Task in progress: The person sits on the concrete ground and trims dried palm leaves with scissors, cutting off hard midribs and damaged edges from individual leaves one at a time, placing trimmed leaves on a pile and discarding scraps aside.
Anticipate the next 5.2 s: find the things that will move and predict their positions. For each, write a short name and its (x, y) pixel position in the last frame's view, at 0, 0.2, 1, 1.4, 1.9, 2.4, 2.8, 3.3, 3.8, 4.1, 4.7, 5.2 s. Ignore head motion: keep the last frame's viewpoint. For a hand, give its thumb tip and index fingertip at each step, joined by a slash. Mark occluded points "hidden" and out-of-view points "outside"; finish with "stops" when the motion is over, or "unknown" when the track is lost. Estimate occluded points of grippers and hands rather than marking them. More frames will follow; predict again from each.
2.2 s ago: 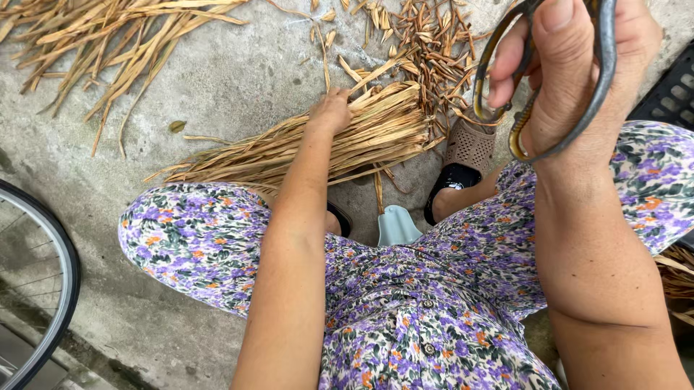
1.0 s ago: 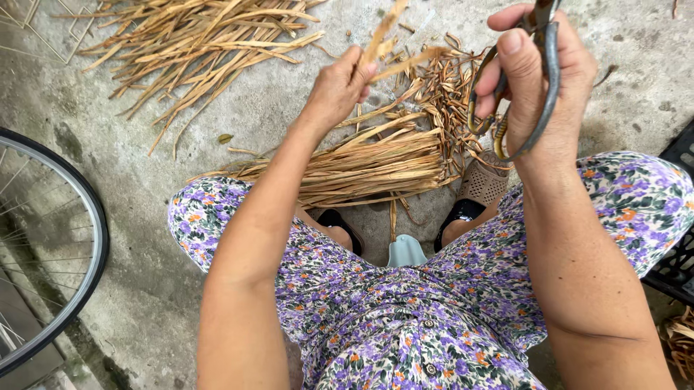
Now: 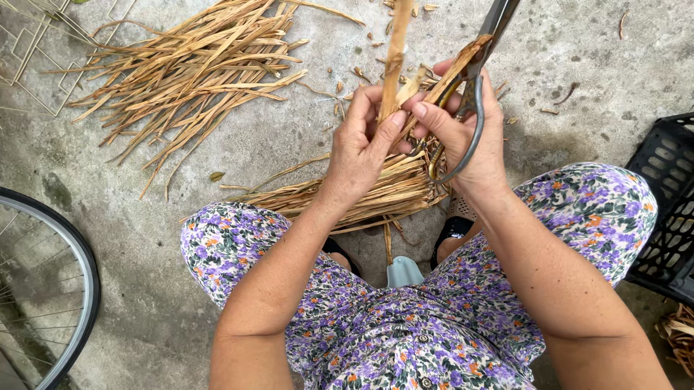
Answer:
large metal scissors: (473, 70) (476, 74) (500, 71) (432, 95) (465, 82) (437, 107) (431, 112) (419, 123) (425, 118) (469, 80) (509, 71) (506, 76)
small bunch of dried palm leaves: (399, 100) (397, 106) (302, 104) (371, 110) (392, 121) (313, 111) (312, 112) (328, 116) (331, 123) (368, 126) (403, 132) (376, 133)
left hand: (398, 115)/(397, 98) (397, 124)/(401, 98) (303, 84)/(304, 62) (393, 108)/(399, 98) (404, 133)/(396, 120) (337, 103)/(336, 93) (341, 109)/(338, 99) (340, 114)/(353, 118) (345, 120)/(358, 127) (379, 130)/(385, 140) (410, 147)/(404, 140) (383, 118)/(393, 132)
right hand: (416, 104)/(439, 68) (422, 105)/(441, 71) (432, 100)/(463, 62) (397, 140)/(410, 100) (416, 116)/(431, 91) (409, 141)/(422, 97) (407, 146)/(415, 121) (403, 161)/(407, 123) (406, 152)/(412, 130) (415, 131)/(437, 79) (438, 102)/(479, 60) (447, 111)/(473, 70)

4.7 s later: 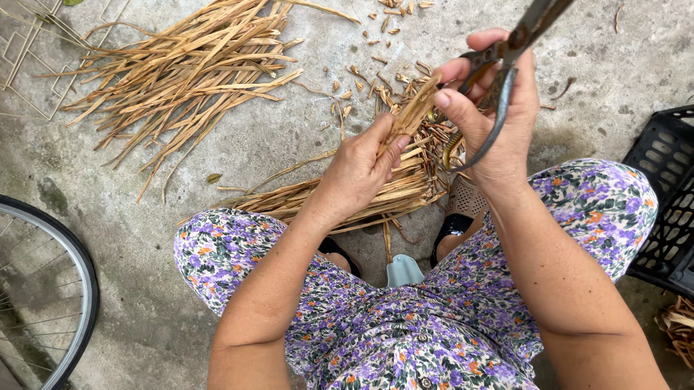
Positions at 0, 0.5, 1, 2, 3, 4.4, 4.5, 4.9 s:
large metal scissors: (507, 56) (505, 62) (482, 65) (396, 119) (481, 61) (389, 108) stops
small bunch of dried palm leaves: (399, 125) (371, 127) (377, 123) (338, 110) (361, 117) (319, 115) stops
left hand: (407, 140)/(400, 133) (377, 111)/(388, 125) (399, 126)/(395, 114) (363, 98)/(361, 94) (371, 100)/(374, 111) (338, 92)/(349, 83) (335, 96)/(343, 77) (335, 92)/(338, 99)
right hand: (435, 92)/(476, 46) (444, 101)/(469, 57) (425, 102)/(451, 67) (374, 150)/(379, 117) (424, 99)/(447, 55) (365, 154)/(390, 93) stops

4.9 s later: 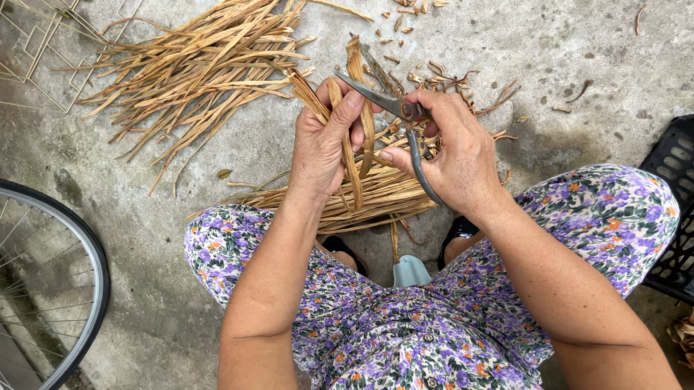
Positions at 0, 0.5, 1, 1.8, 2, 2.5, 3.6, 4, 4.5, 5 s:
large metal scissors: (407, 113) (404, 113) (413, 119) (480, 77) (477, 76) (483, 83) (485, 84) (502, 59) (530, 28) (551, 50)
small bunch of dried palm leaves: (342, 119) (349, 120) (357, 119) (85, 80) (38, 61) hidden hidden hidden hidden hidden
small bunch of dried palm leaves: hidden hidden hidden hidden hidden hidden (364, 132) (362, 60) (462, 54) (456, 67)
left hand: (356, 95)/(358, 102) (372, 103)/(372, 104) (385, 110)/(386, 108) outside/(39, 59) (50, 21)/(24, 27) (306, 91)/(289, 69) (372, 123)/(366, 126) (383, 55)/(377, 51) (457, 88)/(466, 93) (460, 88)/(463, 78)
right hand: (381, 157)/(411, 97) (379, 157)/(409, 101) (388, 150)/(406, 115) (449, 86)/(454, 79) (447, 88)/(455, 83) (451, 90)/(459, 83) (454, 87)/(461, 73) (461, 67)/(473, 52) (469, 68)/(499, 33) (488, 75)/(508, 19)

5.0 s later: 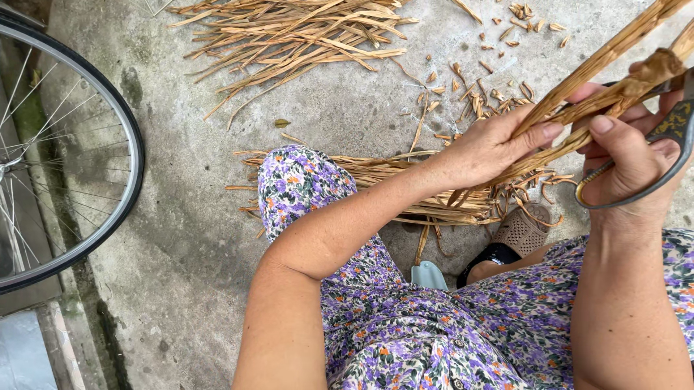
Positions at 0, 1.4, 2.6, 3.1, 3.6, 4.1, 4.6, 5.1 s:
large metal scissors: (670, 125) (618, 115) (536, 119) (534, 112) (544, 120) (613, 120) (652, 117) (646, 110)
small bunch of dried palm leaves: (564, 108) (485, 102) (465, 89) (473, 98) (476, 106) (513, 115) (501, 127) (500, 124)
left hand: (563, 129)/(562, 121) (519, 113)/(519, 106) (504, 98)/(499, 89) (511, 109)/(490, 107) (512, 112)/(502, 107) (531, 136)/(525, 119) (516, 108)/(517, 131) (523, 150)/(523, 141)
right hand: (596, 126)/(637, 81) (548, 130)/(602, 92) (497, 150)/(537, 108) (484, 152)/(549, 106) (504, 138)/(532, 120) (542, 132)/(591, 101) (576, 135)/(609, 95) (570, 126)/(611, 90)

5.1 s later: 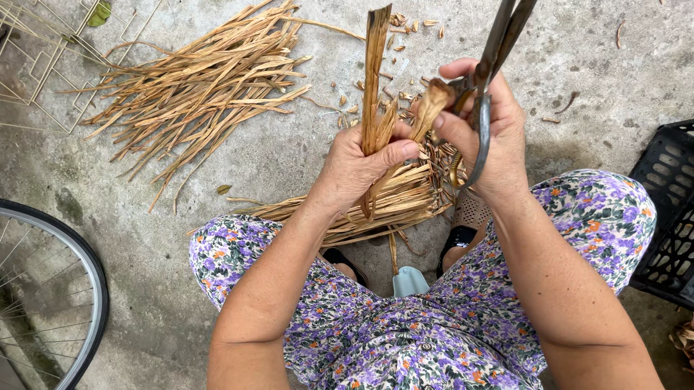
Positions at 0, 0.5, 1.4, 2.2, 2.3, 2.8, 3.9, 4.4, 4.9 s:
large metal scissors: (483, 81) (496, 82) (408, 119) (425, 106) (429, 102) (456, 101) (463, 89) (489, 81) (475, 91)
small bunch of dried palm leaves: (380, 132) (387, 134) (346, 123) (351, 127) (352, 126) (371, 136) (405, 140) (379, 142) (391, 139)
left hand: (409, 147)/(409, 138) (421, 148)/(414, 128) (373, 111)/(370, 101) (376, 116)/(378, 105) (377, 116)/(381, 106) (386, 123)/(399, 117) (424, 155)/(411, 135) (395, 136)/(396, 127) (412, 142)/(415, 128)
right hand: (432, 115)/(450, 74) (441, 106)/(471, 70) (377, 161)/(404, 102) (398, 131)/(408, 115) (401, 128)/(410, 109) (417, 121)/(434, 85) (419, 118)/(445, 77) (436, 117)/(446, 75) (420, 123)/(439, 81)

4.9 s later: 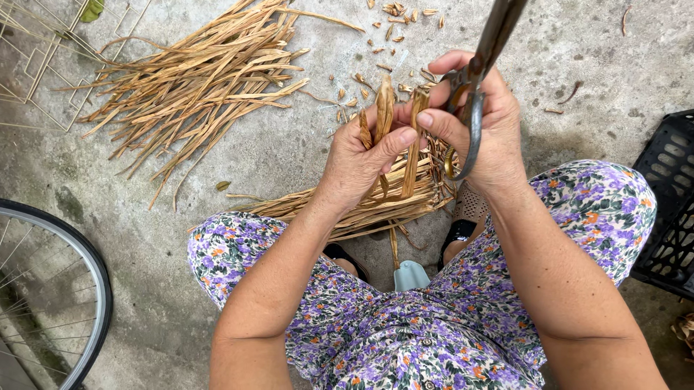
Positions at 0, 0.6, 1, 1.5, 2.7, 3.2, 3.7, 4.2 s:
large metal scissors: (475, 78) (391, 115) (392, 116) (426, 94) (491, 143) (495, 145) (483, 137) (483, 69)
small bunch of dried palm leaves: (388, 130) (346, 116) (345, 117) (343, 117) hidden hidden hidden hidden
small bunch of dried palm leaves: hidden hidden hidden hidden hidden (373, 180) (372, 149) (366, 101)
left hand: (410, 133)/(413, 118) (364, 100)/(361, 96) (365, 103)/(360, 98) (360, 97)/(365, 88) (319, 140)/(312, 121) (378, 194)/(373, 184) (371, 161)/(366, 160) (370, 115)/(377, 116)
right hand: (418, 113)/(438, 68) (368, 167)/(396, 98) (366, 167)/(396, 105) (397, 122)/(406, 106) (466, 109)/(462, 125) (462, 109)/(459, 117) (451, 97)/(449, 109) (437, 87)/(457, 57)

